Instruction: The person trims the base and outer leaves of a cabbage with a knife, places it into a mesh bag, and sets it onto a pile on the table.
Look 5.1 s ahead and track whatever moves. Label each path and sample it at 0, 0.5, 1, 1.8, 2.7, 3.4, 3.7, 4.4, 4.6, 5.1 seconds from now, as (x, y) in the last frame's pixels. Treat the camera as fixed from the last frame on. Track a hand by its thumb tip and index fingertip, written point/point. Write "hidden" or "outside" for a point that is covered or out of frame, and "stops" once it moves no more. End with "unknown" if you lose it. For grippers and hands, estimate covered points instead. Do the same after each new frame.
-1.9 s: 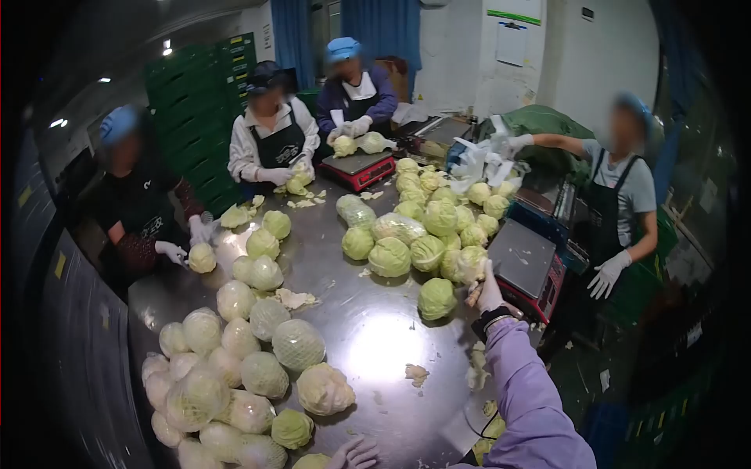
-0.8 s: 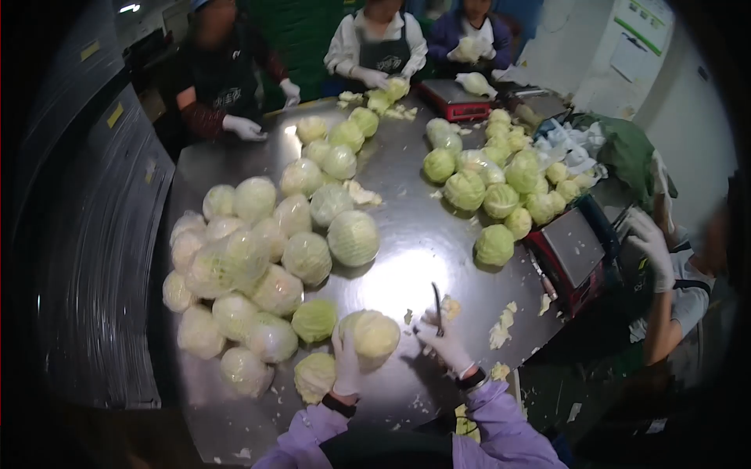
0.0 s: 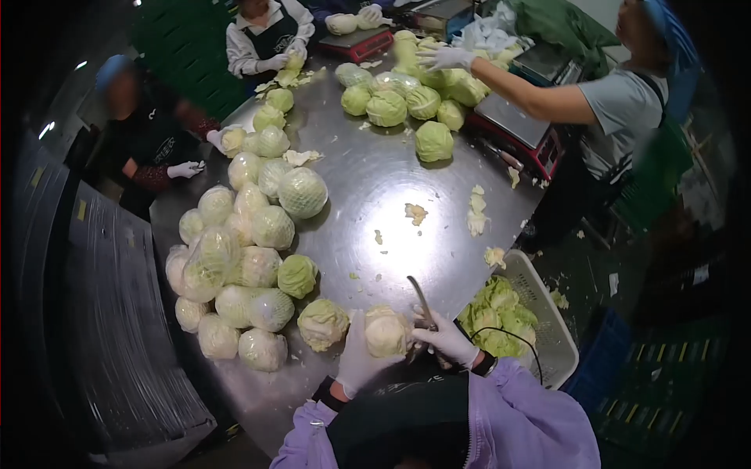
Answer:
curved knife with wooden handle: (425, 310) (420, 332) (411, 317) (417, 306) (418, 261) (388, 271) (413, 263) (410, 307) (409, 315) (409, 292)
large pale cream cabbage: (386, 333) (394, 323) (389, 322) (389, 324) (400, 315) (392, 320) (396, 316) (383, 322) stops
left hand: (401, 361)/(362, 314) (410, 339)/(378, 302) (409, 338)/(376, 303) (395, 335)/(366, 299) (399, 313)/(380, 287) (390, 336)/(376, 294) (392, 331)/(388, 297) (391, 325)/(378, 296) (392, 318)/(371, 294) (387, 315)/(366, 293)
right hand: (414, 333)/(414, 311) (426, 346)/(426, 331) (417, 333)/(420, 328) (420, 325)/(420, 307) (418, 271)/(425, 271) (388, 286)/(389, 277) (412, 269)/(417, 265) (406, 328)/(412, 299) (405, 325)/(408, 303) (409, 306)/(408, 294)

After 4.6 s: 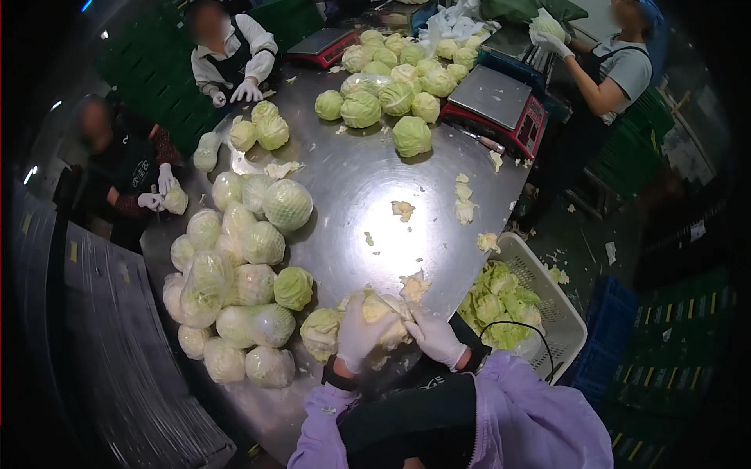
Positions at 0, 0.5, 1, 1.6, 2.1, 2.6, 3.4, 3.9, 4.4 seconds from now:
curved knife with wooden handle: (410, 312) (407, 289) (411, 283) (449, 288) (425, 289) (434, 273) (416, 288) (436, 297) (426, 301)
large pale cream cabbage: (381, 321) (384, 320) (382, 320) (404, 314) (409, 311) (411, 305) (391, 334) (382, 315) (383, 316)
bunch of pale cabbage leaves: hidden hidden hidden (442, 311) (446, 322) (446, 322) (435, 310) (453, 298) (501, 297)
left hand: (393, 317)/(368, 296) (388, 315)/(363, 296) (387, 319)/(367, 295) (422, 332)/(380, 293) (426, 324)/(396, 285) (425, 322)/(398, 281) (390, 365)/(377, 322) (360, 314)/(369, 297) (352, 310)/(383, 292)
right hand: (407, 322)/(407, 301) (408, 303)/(406, 291) (408, 296)/(409, 286) (447, 303)/(454, 281) (428, 302)/(425, 278) (435, 280)/(434, 268) (411, 305)/(410, 297) (445, 306)/(443, 291) (423, 317)/(416, 311)

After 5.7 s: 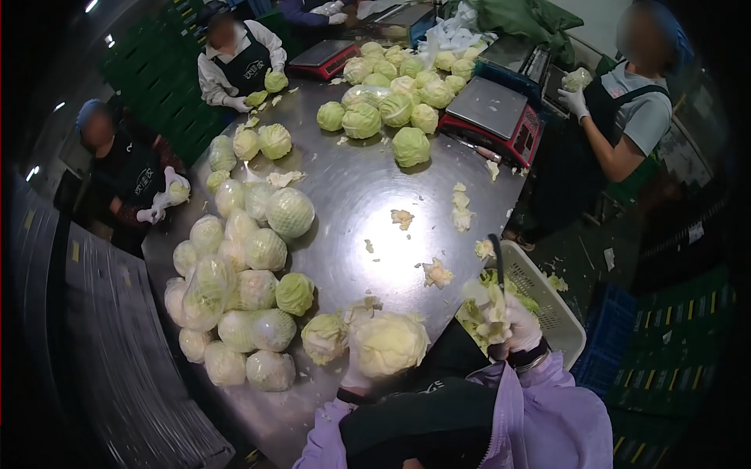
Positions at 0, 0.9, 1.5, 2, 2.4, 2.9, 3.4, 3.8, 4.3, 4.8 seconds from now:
curved knife with wooden handle: (500, 287) (480, 289) (418, 309) (426, 299) (461, 294) (432, 281) (497, 283) (470, 286) (419, 297) (408, 232)
large pale cream cabbage: (388, 345) (381, 324) (395, 319) (395, 320) (397, 320) (398, 316) (387, 322) (380, 314) (391, 286) (367, 196)
left hand: (357, 329)/(390, 321) (349, 316)/(374, 304) (381, 331)/(392, 330) (409, 342)/(381, 306) (404, 344)/(382, 301) (408, 332)/(377, 299) (385, 336)/(363, 305) (366, 315)/(376, 299) (348, 326)/(354, 312) (302, 352)/(291, 347)
right hand: (491, 314)/(478, 300) (470, 312)/(471, 300) (413, 335)/(419, 302) (423, 317)/(429, 311) (453, 308)/(455, 308) (420, 301)/(422, 303) (485, 290)/(484, 293) (461, 304)/(455, 297) (421, 274)/(397, 282) (396, 223)/(393, 220)

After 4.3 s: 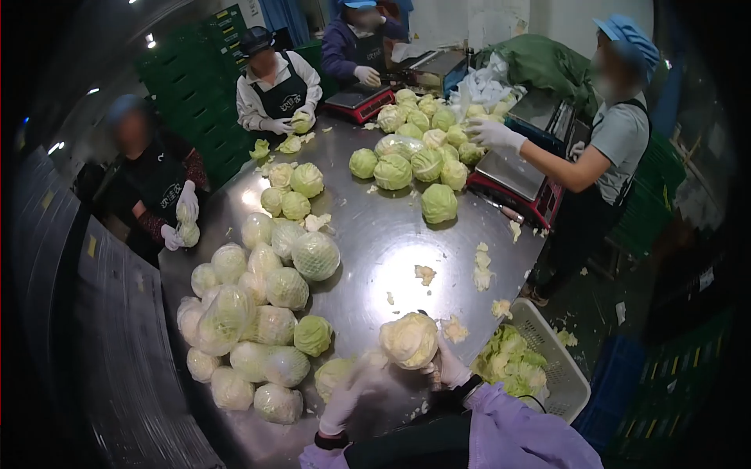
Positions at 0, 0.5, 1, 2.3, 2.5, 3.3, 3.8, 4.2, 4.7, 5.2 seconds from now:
curved knife with wooden handle: (435, 352) (431, 289) (494, 342) (389, 341) (413, 330) (426, 366) (404, 378) (405, 356) (415, 348) (393, 370)
large pale cream cabbage: (410, 340) (396, 251) stops
yellow-green leafy cabbage: (336, 379) (336, 379) (339, 370) (384, 377) (396, 371) (406, 365) (377, 387) (385, 379) (373, 394) (386, 386)
bunch of yellow-green cabbage leaves: hidden hidden hidden hidden hidden hidden hidden hidden (401, 375) (405, 400)
left hand: (366, 375)/(372, 362) (315, 392)/(304, 385) (348, 389)/(315, 362) (389, 400)/(366, 373) (408, 388)/(380, 360) (420, 374)/(393, 351) (391, 397)/(361, 376) (395, 391)/(363, 369) (373, 406)/(351, 382) (391, 396)/(373, 373)
right hand: (439, 331)/(415, 336) (420, 280)/(417, 276) (491, 320)/(495, 308) (397, 353)/(388, 338) (417, 347)/(413, 331) (427, 380)/(431, 376) (405, 390)/(405, 370) (410, 369)/(410, 356) (410, 368)/(415, 342) (392, 385)/(396, 366)

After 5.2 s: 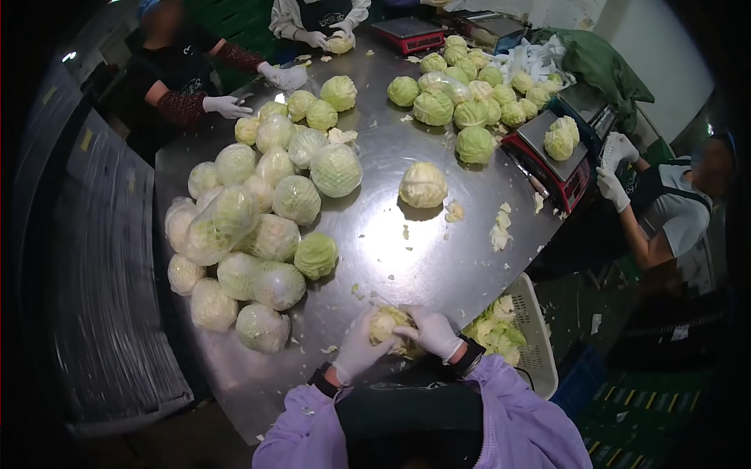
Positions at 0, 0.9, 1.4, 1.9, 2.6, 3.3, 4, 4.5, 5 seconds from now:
curved knife with wooden handle: (400, 311) (402, 304) (420, 289) (418, 292) (423, 306) (429, 322) (456, 304) (430, 287) (440, 318)
yellow-green leafy cabbage: (388, 327) (394, 323) (386, 325) (380, 325) (383, 326) (372, 323) (347, 322) (402, 339) (420, 314)
bunch of yellow-green cabbage leaves: (408, 344) (408, 344) (408, 344) (408, 344) (408, 344) (413, 339) (454, 329) (514, 329) hidden
left hand: (393, 340)/(378, 310) (385, 340)/(393, 312) (388, 357)/(385, 319) (377, 349)/(374, 312) (380, 348)/(375, 307) (368, 347)/(356, 308) (337, 319)/(344, 303) (361, 299)/(401, 300) (389, 297)/(404, 285)
right hand: (397, 327)/(403, 307) (397, 323)/(405, 305) (416, 304)/(419, 301) (414, 307)/(418, 297) (420, 323)/(422, 305) (423, 329)/(424, 324) (454, 314)/(453, 311) (420, 315)/(414, 307) (433, 327)/(419, 318)

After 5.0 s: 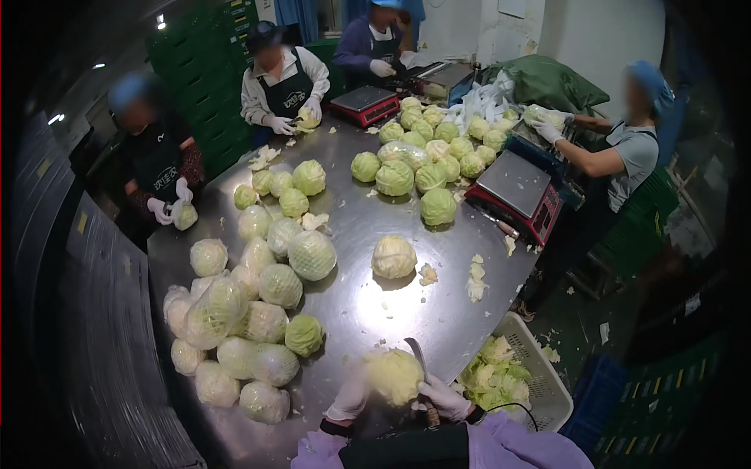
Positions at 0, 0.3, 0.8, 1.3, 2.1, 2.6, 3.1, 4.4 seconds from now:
curved knife with wooden handle: (424, 375) (433, 376) (455, 278) (381, 280) (294, 290) (372, 368) (420, 395) (396, 379)
large pale cream cabbage: (393, 258) (393, 258) (393, 258) (389, 252) (398, 212) stops
yellow-green leafy cabbage: (394, 376) (411, 360) (437, 250) (382, 195) stops
small green cabbage: (304, 335) (304, 335) (304, 335) (304, 335) (304, 335) (338, 348) (378, 394) (365, 402)
left hand: (369, 364)/(383, 352) (372, 357)/(387, 347) (351, 381)/(364, 387) (362, 371)/(359, 363) (320, 357)/(313, 354) (349, 359)/(320, 340) (394, 407)/(366, 381) (371, 415)/(351, 388)
right hand: (416, 384)/(405, 378) (436, 358)/(417, 358) (463, 256)/(440, 264) (388, 282)/(375, 271) (296, 297)/(286, 278) (358, 342)/(347, 358) (424, 409)/(421, 395) (400, 394)/(399, 384)

